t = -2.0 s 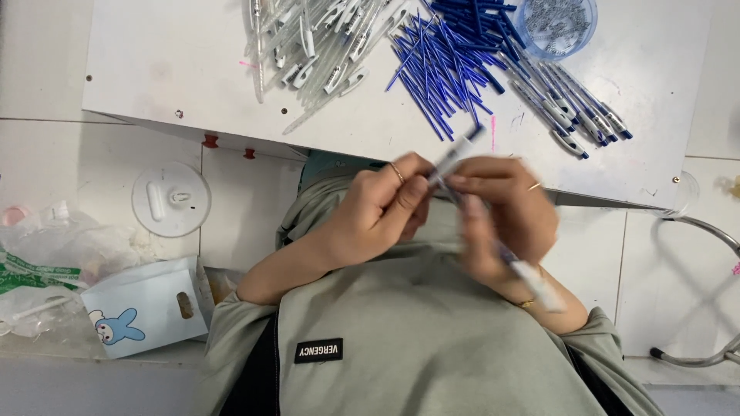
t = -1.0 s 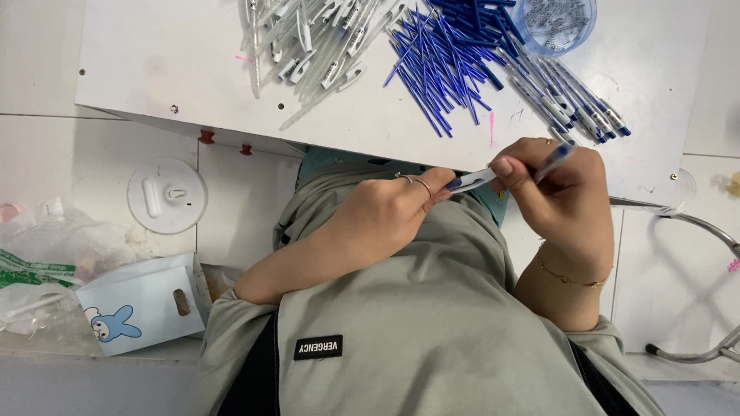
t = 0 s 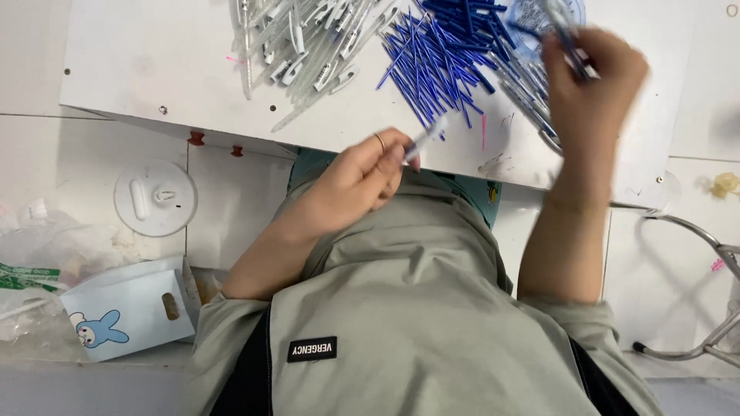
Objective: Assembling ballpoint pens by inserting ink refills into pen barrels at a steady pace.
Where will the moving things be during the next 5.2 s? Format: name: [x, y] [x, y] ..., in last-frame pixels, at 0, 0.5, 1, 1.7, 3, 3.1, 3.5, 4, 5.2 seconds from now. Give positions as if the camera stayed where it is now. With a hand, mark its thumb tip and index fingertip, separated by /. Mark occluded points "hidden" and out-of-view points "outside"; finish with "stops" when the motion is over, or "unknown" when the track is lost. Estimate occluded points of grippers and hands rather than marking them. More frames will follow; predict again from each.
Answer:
clear pen barrel with white clip: [414, 147] [422, 178] [421, 190] [425, 201] [401, 174] [390, 163] [287, 24] hidden hidden
assembled blue and white pen: [569, 44] [466, 89] [514, 125] [592, 90] [646, 15] [599, 29] [432, 98] [562, 78] [561, 99]
thin blue ink refill: hidden [415, 192] [433, 184] [546, 110] [564, 31] [517, 44] hidden hidden hidden
left hand: [402, 151]/[414, 169] [425, 158]/[437, 170] [430, 173]/[446, 185] [434, 186]/[434, 197] [409, 158]/[414, 171] [394, 147]/[400, 157] [284, 28]/[275, 40] [298, 0]/[285, 15] unknown
right hand: [546, 34]/[545, 46] [455, 101]/[427, 124] [478, 153]/[465, 150] [564, 112]/[553, 113] outside/[628, 24] [558, 13]/[576, 52] [441, 83]/[453, 107] [556, 77]/[564, 82] [547, 101]/[569, 100]

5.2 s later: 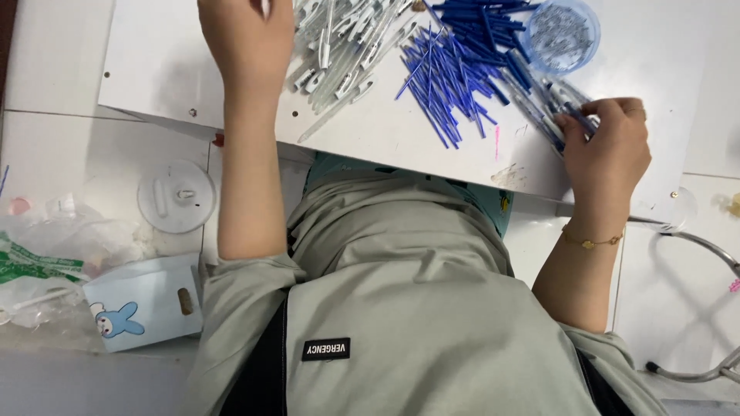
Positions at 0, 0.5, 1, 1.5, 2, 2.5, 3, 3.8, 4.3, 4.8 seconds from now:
assembled blue and white pen: [578, 116] [588, 118] [485, 200] [553, 213] [519, 240] [625, 239] [588, 195] [593, 228] [593, 243] [714, 150]
clear pen barrel with white clip: hidden hidden [445, 189] [447, 192] [444, 192] [466, 225] [468, 224] [460, 226] [463, 227] [451, 208]
dark blue pen plunger: hidden hidden [478, 130] [481, 137] [465, 146] [516, 190] [521, 199] [519, 209] [523, 213] [635, 117]
right hand: [564, 117]/[586, 117] [562, 126]/[570, 129] [462, 209]/[492, 180] [526, 189]/[499, 176] [473, 215]/[483, 209] [586, 187]/[543, 207] [539, 183]/[520, 202] [541, 187]/[519, 200] [562, 201]/[528, 207] [651, 129]/[654, 119]

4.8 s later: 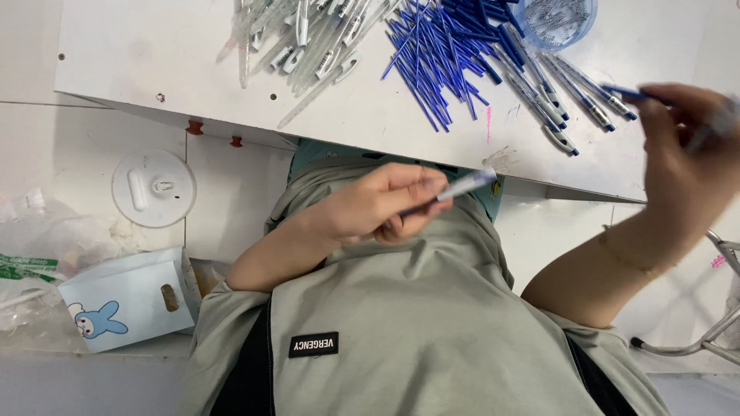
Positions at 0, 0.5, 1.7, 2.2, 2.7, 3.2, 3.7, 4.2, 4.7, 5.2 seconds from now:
assembled blue and white pen: [711, 127] hidden [579, 75] [705, 38] [711, 12] [710, 14] outside [691, 4] [590, 75] [463, 127]
clear pen barrel with white clip: [442, 196] [418, 142] [435, 188] [434, 187] [430, 184] [431, 185] [428, 185] [428, 185] [332, 140] [273, 47]
thin blue ink refill: [421, 207] [411, 161] [498, 119] [628, 16] [635, 5] [635, 5] outside outside [514, 44] hidden
left hand: [436, 186]/[433, 214] [411, 131]/[428, 144] [443, 170]/[445, 190] [442, 169]/[445, 187] [442, 168]/[444, 186] [442, 168]/[444, 186] [441, 167]/[442, 188] [442, 166]/[443, 187] [346, 102]/[354, 105] [290, 49]/[287, 58]
right hand: [647, 106]/[650, 96] [502, 6]/outside [530, 85]/[523, 99] [695, 1]/[682, 25] outside outside outside outside [550, 26]/[539, 40] [443, 97]/[454, 73]

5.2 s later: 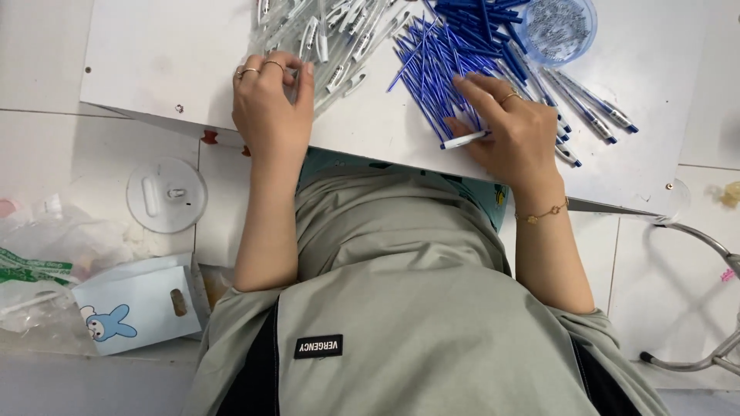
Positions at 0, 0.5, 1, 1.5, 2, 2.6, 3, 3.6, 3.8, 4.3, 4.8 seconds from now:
assembled blue and white pen: [468, 139] [604, 118] [684, 127] [578, 125] [589, 109] [462, 181] [584, 195] [498, 221] [481, 232] [541, 168] [531, 165]
clear pen barrel with white clip: [289, 64] [259, 46] [227, 26] [226, 60] stops
clear pen barrel with white clip: hidden hidden hidden hidden hidden [426, 168] [435, 164] [423, 157] [422, 158] [455, 193] [451, 188]
dark blue pen plunger: hidden hidden hidden hidden hidden hidden [473, 120] [450, 110] [451, 106] [495, 167] hidden
left hand: [303, 64]/[300, 72] [300, 59]/[293, 58] [218, 38]/[220, 44] [234, 51]/[237, 50] [337, 102]/[331, 98] [427, 175]/[439, 173] [421, 164]/[446, 197] [407, 160]/[424, 195] [409, 161]/[423, 193] [445, 192]/[445, 219] [439, 187]/[437, 214]
right hand: [449, 109]/[459, 87] [600, 83]/[608, 67] [677, 107]/[675, 103] [556, 131]/[583, 121] [587, 121]/[601, 119] [455, 162]/[468, 165] [648, 199]/[542, 175] [474, 204]/[469, 196] [458, 208]/[456, 209] [511, 147]/[492, 186] [493, 147]/[485, 167]

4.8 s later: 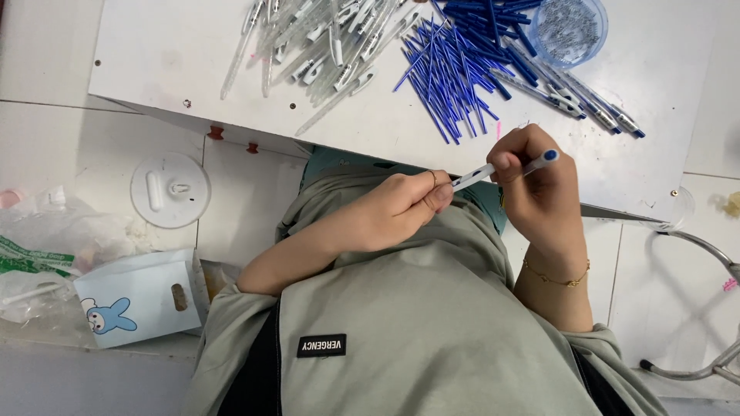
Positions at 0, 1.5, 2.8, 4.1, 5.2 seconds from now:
assembled blue and white pen: [539, 163] [548, 27] [627, 85] [465, 123] [601, 115]
clear pen barrel with white clip: [458, 185] [421, 155] [443, 191] [282, 11] hidden
thin blue ink refill: hidden [415, 170] [566, 100] hidden hidden
left hand: [446, 183]/[443, 210] [422, 141]/[438, 163] [452, 185]/[462, 212] [283, 23]/[278, 6] [302, 39]/[309, 34]
right hand: [501, 145]/[493, 165] [527, 15]/outside [601, 73]/[591, 90] [469, 107]/[463, 94] [581, 124]/[602, 110]

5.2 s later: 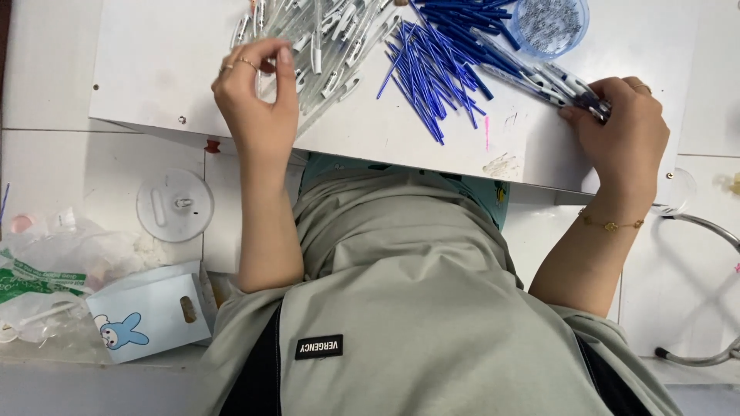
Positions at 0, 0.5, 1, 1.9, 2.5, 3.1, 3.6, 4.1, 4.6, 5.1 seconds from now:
assembled blue and white pen: [587, 102] [540, 130] [615, 179] [527, 149] [527, 179] [591, 133] [533, 142] [591, 139] [596, 145] [590, 143]
clear pen barrel with white clip: hidden [490, 163] [447, 153] [448, 148] [445, 144] [472, 175] [465, 181] stops
dark blue pen plunger: hidden hidden [464, 87] [473, 90] [463, 89] [516, 143] [528, 144] [540, 145] [538, 151] [535, 152]
left hand: [282, 49]/[289, 44] [410, 137]/[445, 147] [447, 183]/[464, 177] [434, 161]/[453, 178] [433, 161]/[452, 176] [453, 188]/[468, 198] [446, 193]/[461, 179] [438, 189]/[458, 191] [438, 189]/[450, 211] [438, 189]/[452, 209]
right hand: [568, 112]/[588, 96] [517, 129]/[519, 136] [662, 172]/[539, 138] [499, 146]/[488, 140] [469, 150]/[478, 150] [547, 114]/[524, 139] [505, 144]/[540, 176] [545, 135]/[542, 139] [553, 139]/[546, 140] [545, 139]/[545, 144]

